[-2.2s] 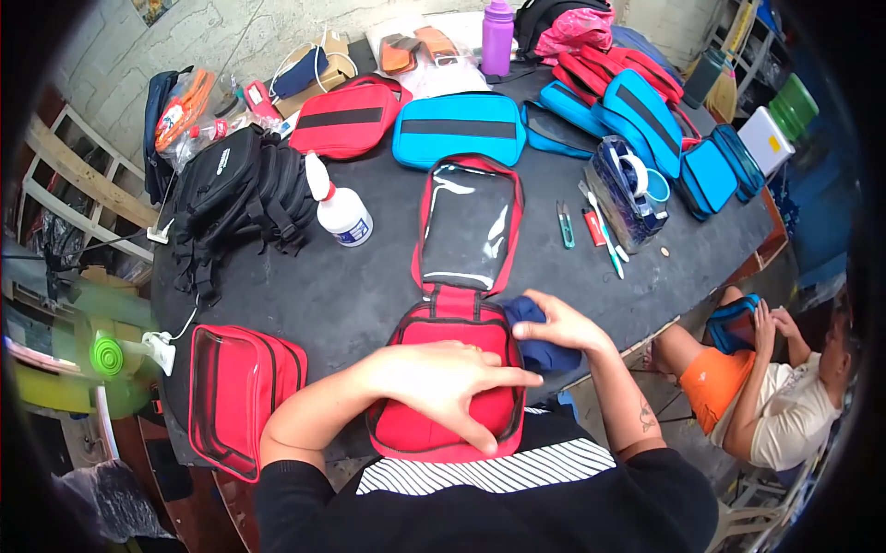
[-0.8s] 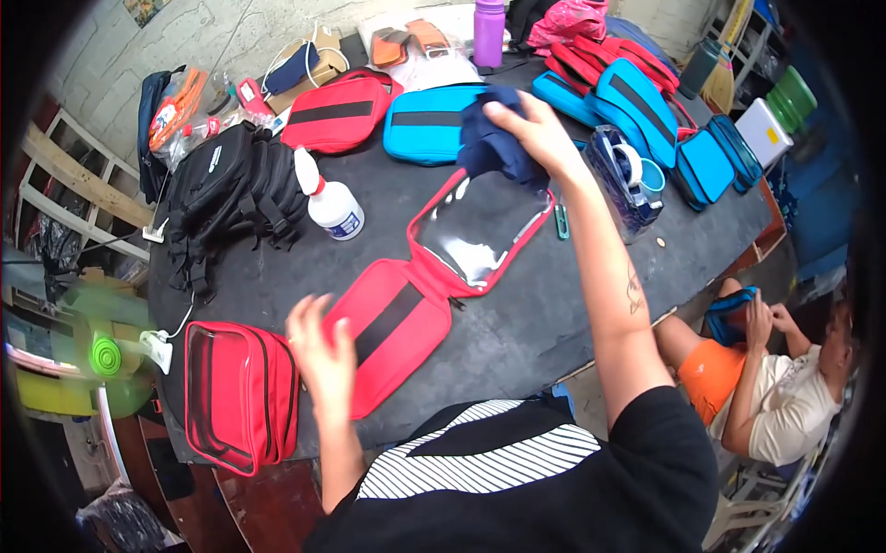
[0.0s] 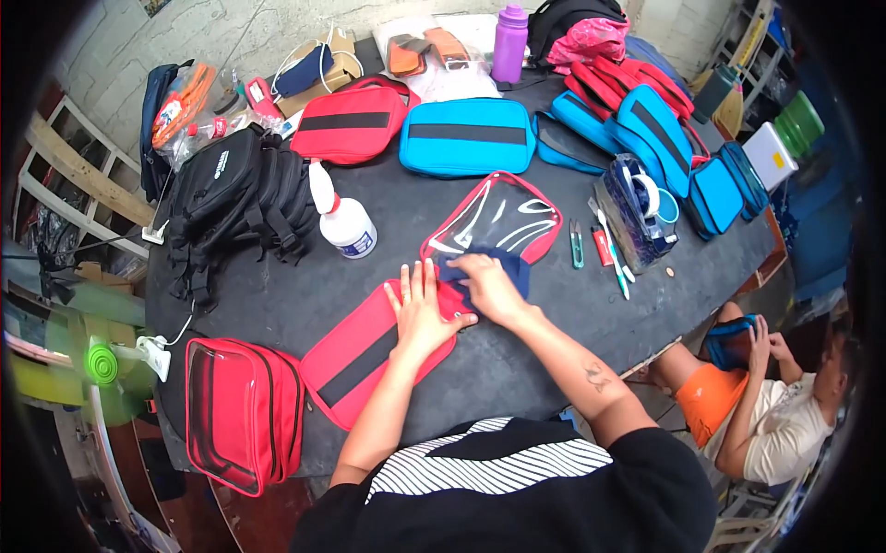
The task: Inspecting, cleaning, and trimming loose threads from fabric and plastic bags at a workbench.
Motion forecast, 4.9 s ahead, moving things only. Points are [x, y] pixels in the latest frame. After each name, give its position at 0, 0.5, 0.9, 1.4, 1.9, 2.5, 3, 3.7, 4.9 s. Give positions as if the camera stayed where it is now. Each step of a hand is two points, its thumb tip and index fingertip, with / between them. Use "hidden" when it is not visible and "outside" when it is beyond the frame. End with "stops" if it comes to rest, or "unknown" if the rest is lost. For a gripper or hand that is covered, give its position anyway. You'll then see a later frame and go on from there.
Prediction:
red pouch with clear window: [426, 297] [435, 297] [435, 297] [435, 297] [436, 290] [446, 281] [447, 283] [466, 297] [467, 287]
navy blue cloth: [491, 274] [604, 275] [600, 270] [477, 258] [481, 250] [507, 198] [511, 213] [572, 366] [572, 366]
white spray bottle: [345, 221] [383, 251] [376, 250] [370, 207] stops
teal thread snips: [576, 245] [576, 245] [576, 245] [576, 245] [576, 245] [576, 245] [576, 245] [576, 245] [543, 241]
left hand: [472, 315]/[421, 260] [409, 249]/[415, 216] [412, 254]/[420, 232] [441, 278]/[420, 250] [440, 283]/[420, 251] [446, 281]/[426, 248] [447, 280]/[427, 248] [457, 246]/[454, 231] [485, 240]/[448, 207]
right hand: [470, 278]/[457, 260] [616, 238]/[611, 222] [606, 236]/[601, 220] [458, 266]/[453, 238] [456, 280]/[465, 249] [481, 207]/[496, 179] [476, 219]/[499, 192] [538, 313]/[546, 308] [527, 246]/[544, 235]

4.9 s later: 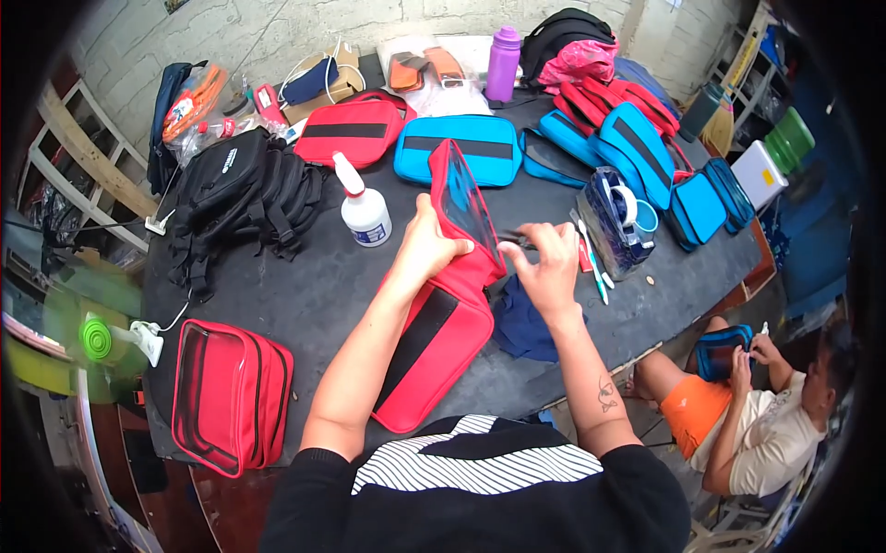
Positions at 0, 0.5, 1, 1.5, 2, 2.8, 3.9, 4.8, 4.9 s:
teal thread snips: [521, 241] [507, 247] [515, 252] [530, 241] [549, 266] [529, 224] [520, 223] [530, 234] [550, 233]
left hand: [468, 241]/[436, 210] [477, 244]/[451, 211] [488, 252]/[463, 214] [476, 249]/[459, 206] [450, 202]/[465, 210] [489, 210]/[472, 194] [483, 211]/[467, 193] [470, 203]/[455, 187] [461, 192]/[448, 176]
right hand: [507, 246]/[522, 236] [501, 252]/[517, 245] [505, 257]/[527, 246] [508, 241]/[524, 246] [533, 246]/[514, 246] [514, 225]/[523, 216] [513, 223]/[524, 220] [511, 235]/[524, 228] [502, 243]/[533, 207]

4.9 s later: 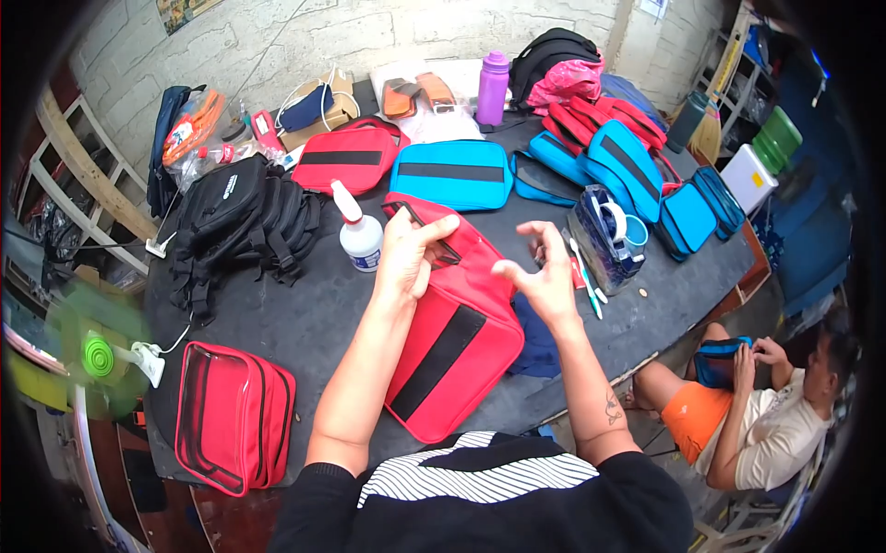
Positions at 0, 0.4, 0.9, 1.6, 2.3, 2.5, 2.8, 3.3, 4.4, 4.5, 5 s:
red pouch with clear window: [457, 304] [445, 286] [480, 283] [519, 172] [448, 256] [467, 244] [469, 249] [477, 242] [462, 216] [466, 213] [474, 232]
teal thread snips: [540, 253] [555, 270] [550, 237] [580, 191] [543, 265] [550, 249] [541, 229] [560, 233] [551, 258] [558, 237] [532, 240]
left hand: [453, 217]/[441, 202] [425, 186]/[427, 164] [428, 160]/[447, 171] [451, 143]/[461, 135] [361, 217]/[373, 233] [383, 233]/[423, 236] [403, 242]/[407, 253] [447, 227]/[451, 218] [394, 193]/[398, 199] [394, 192]/[406, 194] [405, 210]/[421, 203]
right hand: [495, 265]/[523, 228] [557, 229]/[532, 248] [512, 240]/[531, 214] [547, 223]/[549, 186] [521, 273]/[520, 276] [540, 217]/[529, 231] [519, 225]/[516, 227] [530, 243]/[526, 237] [545, 227]/[534, 235] [539, 214]/[532, 226] [543, 199]/[540, 209]

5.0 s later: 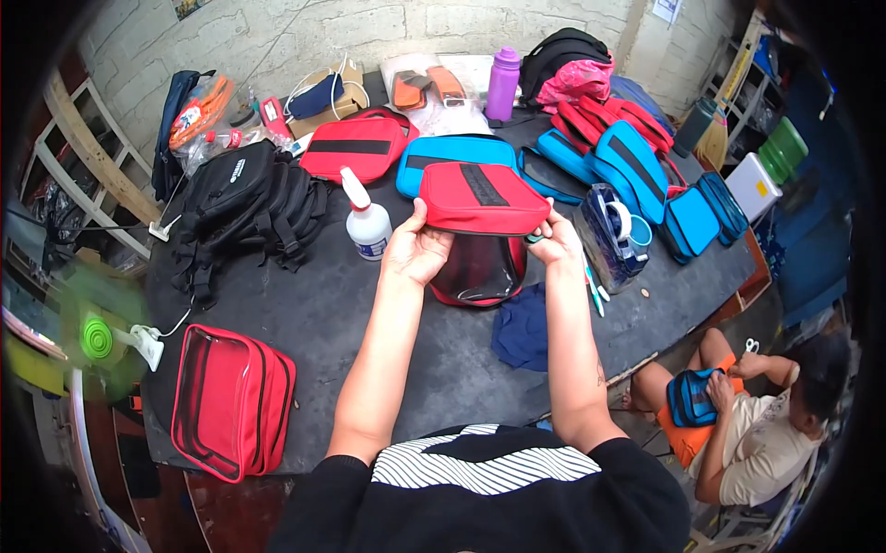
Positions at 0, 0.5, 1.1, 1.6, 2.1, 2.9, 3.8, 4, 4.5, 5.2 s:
red pouch with clear window: [480, 224] [478, 227] [488, 206] [450, 289] [449, 301] [449, 303] [443, 302] [443, 297] [483, 224] [496, 243]
teal thread snips: [537, 235] [532, 255] [581, 178] [596, 220] [510, 304] [475, 347] [485, 320] [475, 340] [487, 355] [487, 355]
left hand: [412, 200]/[428, 193] [420, 197]/[427, 186] [500, 269]/[492, 231] [285, 310]/[297, 307] [406, 291]/[414, 287] [440, 310]/[446, 270] [349, 399]/[341, 378] [319, 365]/[317, 357] [331, 228]/[316, 214] [428, 251]/[436, 236]
right hand: [549, 195]/[546, 205] [554, 205]/[541, 215] [570, 174]/[565, 158] [575, 217]/[592, 213] [498, 300]/[503, 291] [473, 350]/[466, 330] [473, 326]/[478, 308] [466, 370]/[470, 335] [478, 268]/[475, 261] [564, 267]/[542, 253]

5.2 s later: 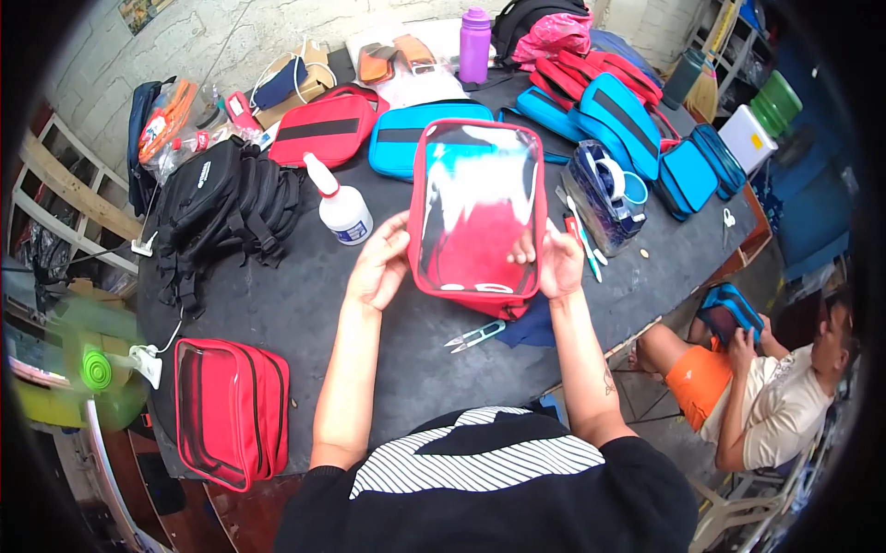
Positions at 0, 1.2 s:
red pouch with clear window: [478, 214] [472, 254]
navy blue cloth: [530, 322] [547, 289]
right hand: [556, 233]/[530, 219] [538, 315]/[549, 304]

